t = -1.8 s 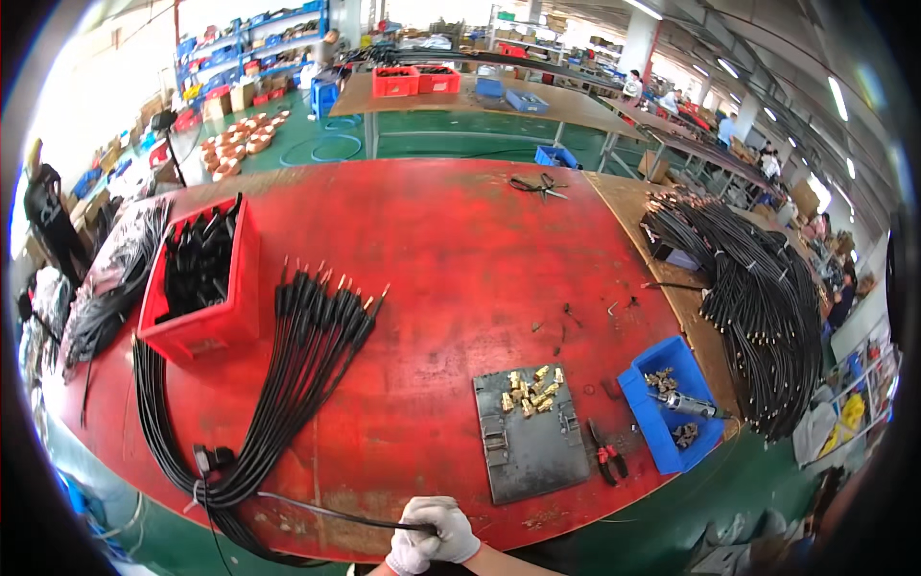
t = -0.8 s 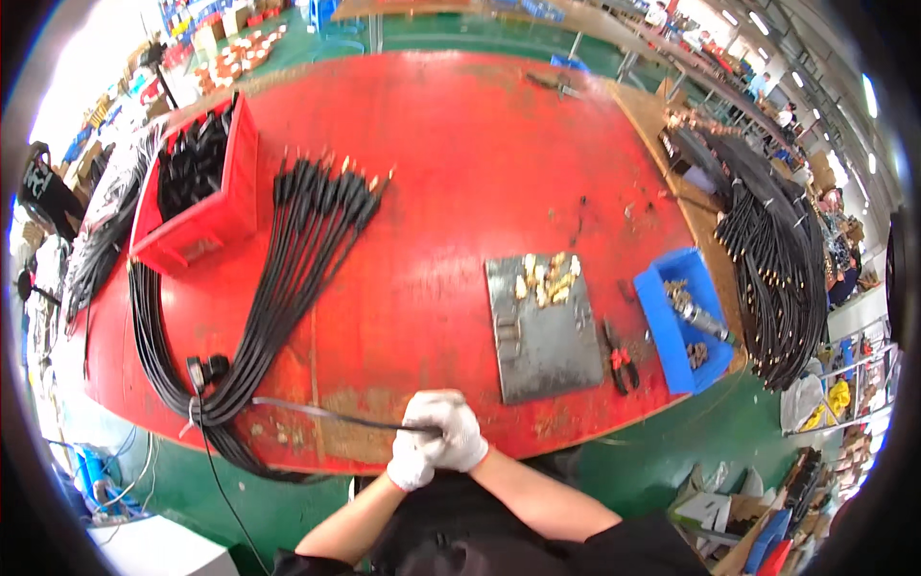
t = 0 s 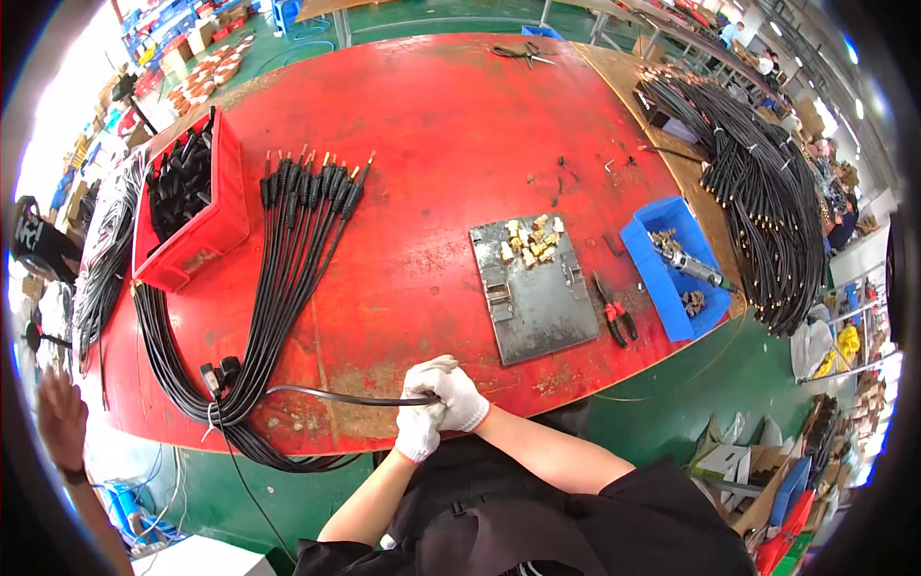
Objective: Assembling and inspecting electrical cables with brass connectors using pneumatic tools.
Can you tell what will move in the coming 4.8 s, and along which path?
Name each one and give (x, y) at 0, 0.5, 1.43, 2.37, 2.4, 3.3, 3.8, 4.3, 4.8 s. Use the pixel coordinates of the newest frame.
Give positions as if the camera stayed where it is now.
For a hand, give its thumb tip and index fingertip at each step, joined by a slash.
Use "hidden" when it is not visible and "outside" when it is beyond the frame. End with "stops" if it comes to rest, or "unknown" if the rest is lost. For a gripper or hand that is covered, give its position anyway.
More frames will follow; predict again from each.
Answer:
black cable with brass plug: (345, 397) (399, 386) hidden hidden hidden hidden hidden hidden hidden
black cable with rubber sleeve and copper tip: hidden hidden hidden hidden hidden (326, 400) (348, 384) (327, 378) (344, 389)
left hand: (437, 402)/(437, 377) (297, 352)/(315, 386) (292, 421)/(284, 419) (336, 254)/(319, 245) (336, 254)/(319, 246) (463, 328)/(475, 315) (503, 386)/(509, 368) (489, 392)/(481, 386) (483, 380)/(481, 371)
right hand: (412, 412)/(410, 390) (480, 394)/(476, 355) (554, 363)/(550, 356) (535, 327)/(531, 323) (534, 325)/(530, 322) (547, 275)/(547, 274) (509, 383)/(519, 384) (519, 367)/(522, 373) (547, 337)/(516, 382)

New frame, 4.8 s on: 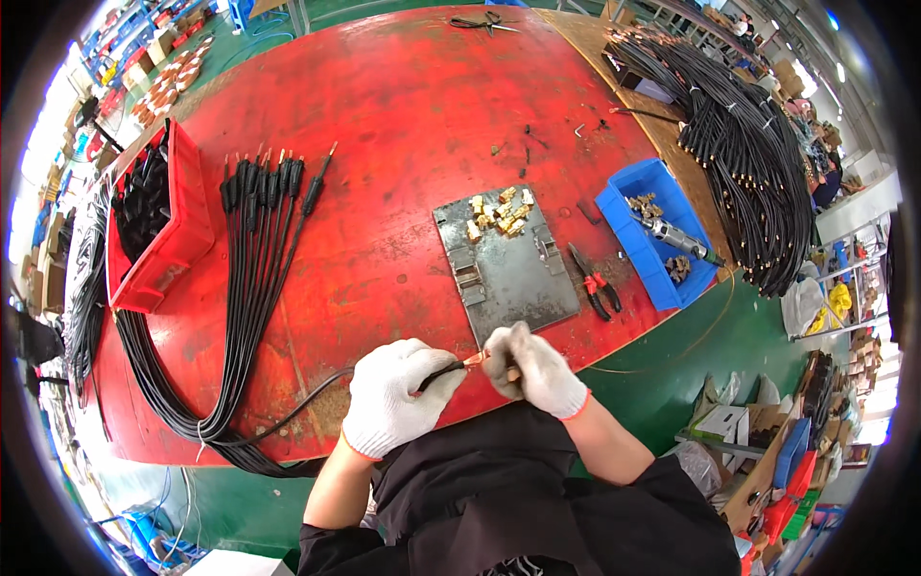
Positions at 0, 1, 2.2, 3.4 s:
black cable with rubber sleeve and copper tip: (312, 397) (315, 402) (318, 400) (319, 376)
brass connector: (512, 374) (510, 346) (490, 365) (461, 279)
left hand: (454, 373)/(451, 365) (473, 380)/(471, 331) (471, 375)/(476, 360) (453, 292)/(449, 286)
right hand: (518, 322)/(491, 371) (522, 349)/(505, 330) (501, 343)/(488, 351) (476, 286)/(470, 267)

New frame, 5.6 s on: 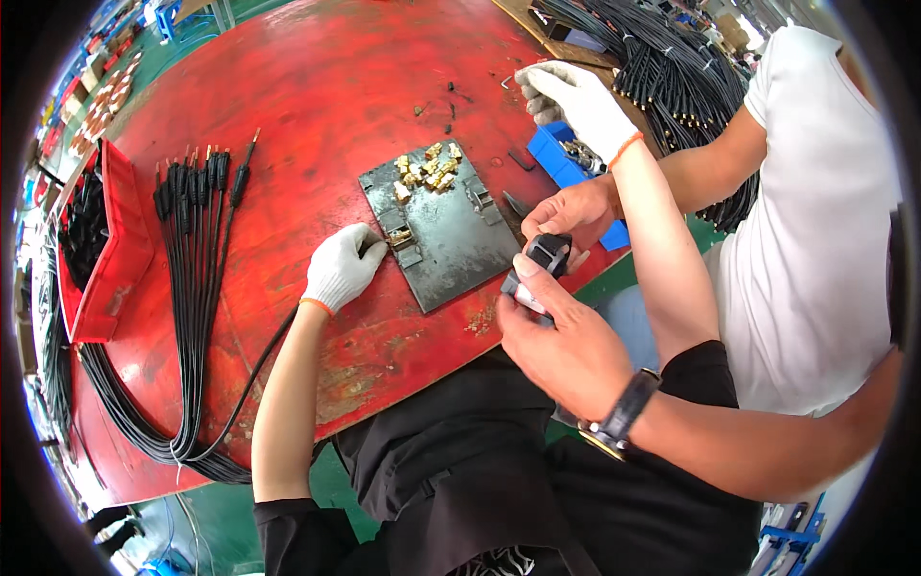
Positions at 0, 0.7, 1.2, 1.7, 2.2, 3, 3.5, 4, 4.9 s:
black cable with rubber sleeve and copper tip: (262, 360) (250, 382) (261, 366) (260, 369) (264, 360) (262, 368) (255, 378) (258, 362) (260, 360)
right hand: (512, 272)/(502, 273) (503, 232)/(500, 234) (457, 226)/(453, 212) (465, 201)/(447, 195) (439, 159)/(434, 138) (466, 93)/(448, 91) (471, 235)/(466, 252) (570, 309)/(566, 301) (599, 311)/(558, 322)

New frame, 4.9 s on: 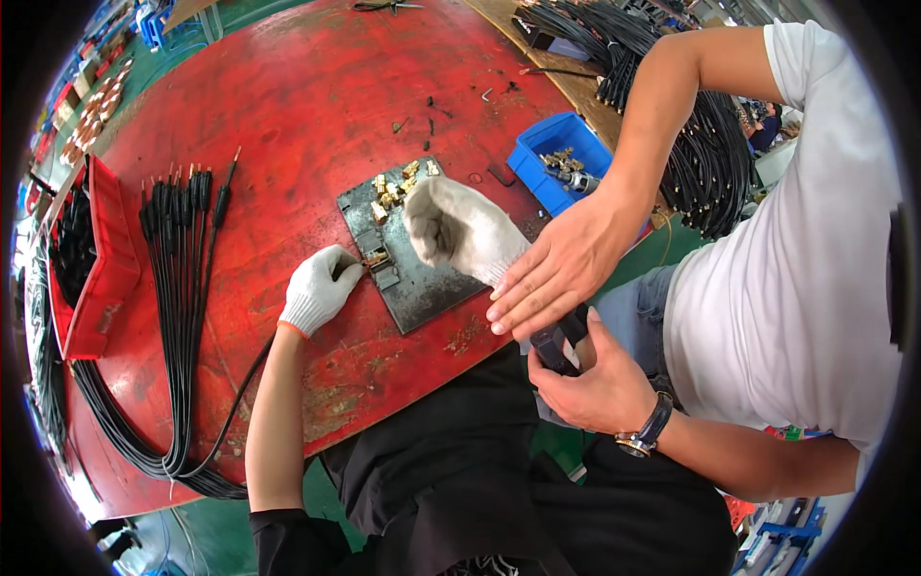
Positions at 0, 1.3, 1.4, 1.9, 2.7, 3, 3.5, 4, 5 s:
black cable with rubber sleeve and copper tip: (252, 369) (255, 367) (253, 372) (255, 370) (240, 392) (252, 377) (261, 357) stops
left hand: (356, 268)/(348, 267) (359, 270)/(352, 269) (358, 273)/(351, 271) (363, 270)/(356, 269) (284, 226)/(276, 223) (358, 269)/(349, 264) (357, 272)/(352, 269) stops
right hand: (593, 333)/(549, 345) (594, 339)/(559, 338) (588, 327)/(549, 336) (500, 145)/(479, 162) (477, 168)/(464, 184) (485, 172)/(473, 188) (464, 156)/(451, 175) (442, 184)/(441, 197) (417, 202)/(417, 207)

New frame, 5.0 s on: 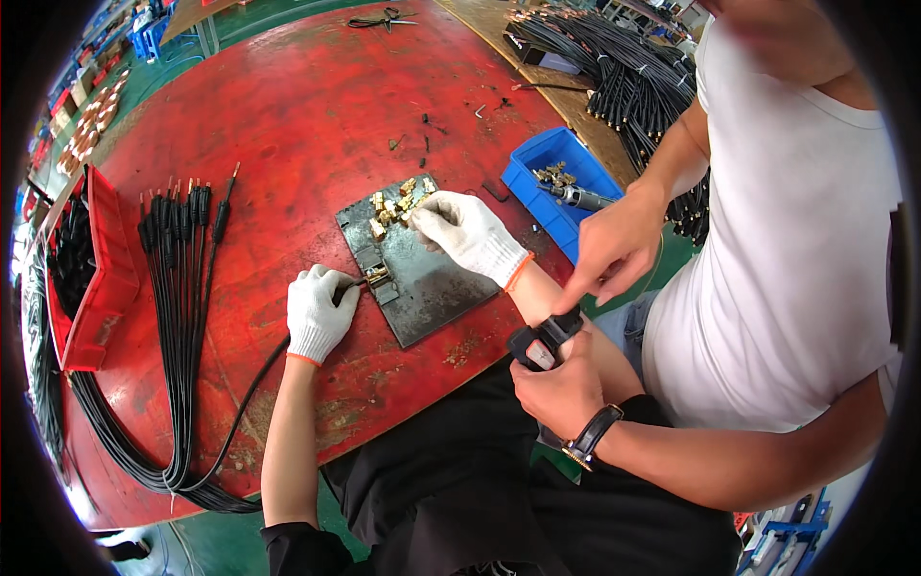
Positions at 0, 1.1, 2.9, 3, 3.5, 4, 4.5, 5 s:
black cable with rubber sleeve and copper tip: (263, 370) (258, 379) (264, 359) (264, 359) (264, 359) (264, 359) (250, 387) (253, 383)
silver pneumatic screwdriver: (587, 199) (587, 199) (587, 199) (587, 199) (587, 199) (587, 199) (600, 205) (609, 210)
left hand: (353, 289)/(347, 286) (352, 290)/(346, 287) (438, 359)/(423, 328) (462, 377)/(443, 342) (483, 363)/(491, 383) (443, 363)/(435, 349) (345, 292)/(331, 274) (366, 286)/(361, 282)
right hand: (415, 219)/(416, 223) (383, 252)/(388, 247) (377, 209)/(381, 204) (368, 210)/(372, 204) (372, 225)/(379, 220) (448, 223)/(448, 217) (616, 202)/(606, 206) (576, 195)/(581, 184)

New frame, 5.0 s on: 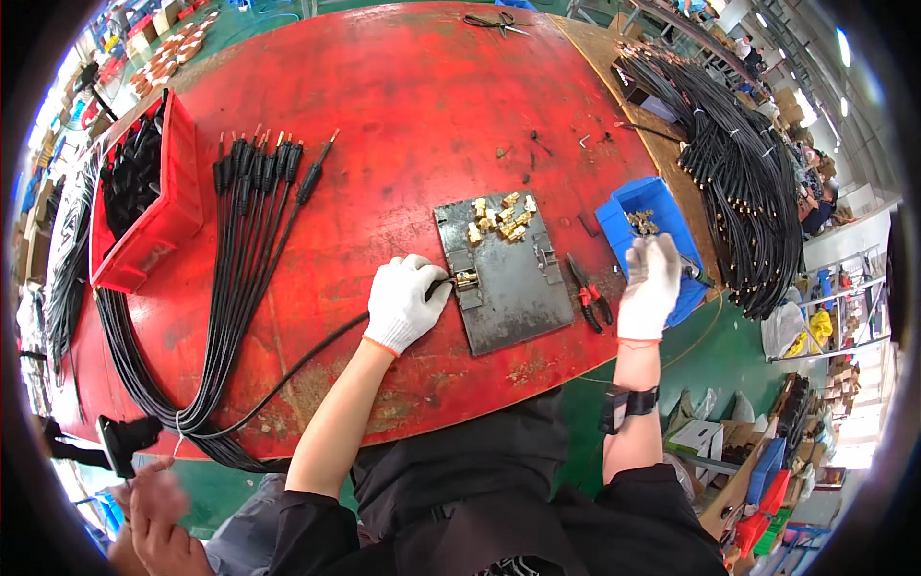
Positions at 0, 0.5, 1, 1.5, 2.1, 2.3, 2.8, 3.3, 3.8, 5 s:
black cable with rubber sleeve and copper tip: (308, 356) (322, 345) (284, 378) (311, 352) stops
silver pneumatic screwdriver: (686, 268) (671, 258) (689, 241) (665, 257) (670, 260) (666, 258) (671, 251) (664, 255) (677, 263) (673, 259)
left hand: (445, 286)/(441, 280) (442, 286)/(439, 280) (425, 288)/(420, 281) (324, 374)/(327, 372) (256, 399)/(268, 402) (245, 410)/(259, 412) (195, 435)/(209, 420) (179, 460)/(179, 464) (205, 433)/(200, 436) (258, 354)/(245, 358)
right hand: (661, 247)/(667, 236) (684, 246)/(678, 245) (695, 237)/(685, 228) (688, 246)/(679, 239) (690, 251)/(680, 245) (695, 251)/(685, 244) (688, 243)/(677, 236) (662, 239)/(649, 233) (697, 253)/(685, 248) (690, 248)/(679, 242)

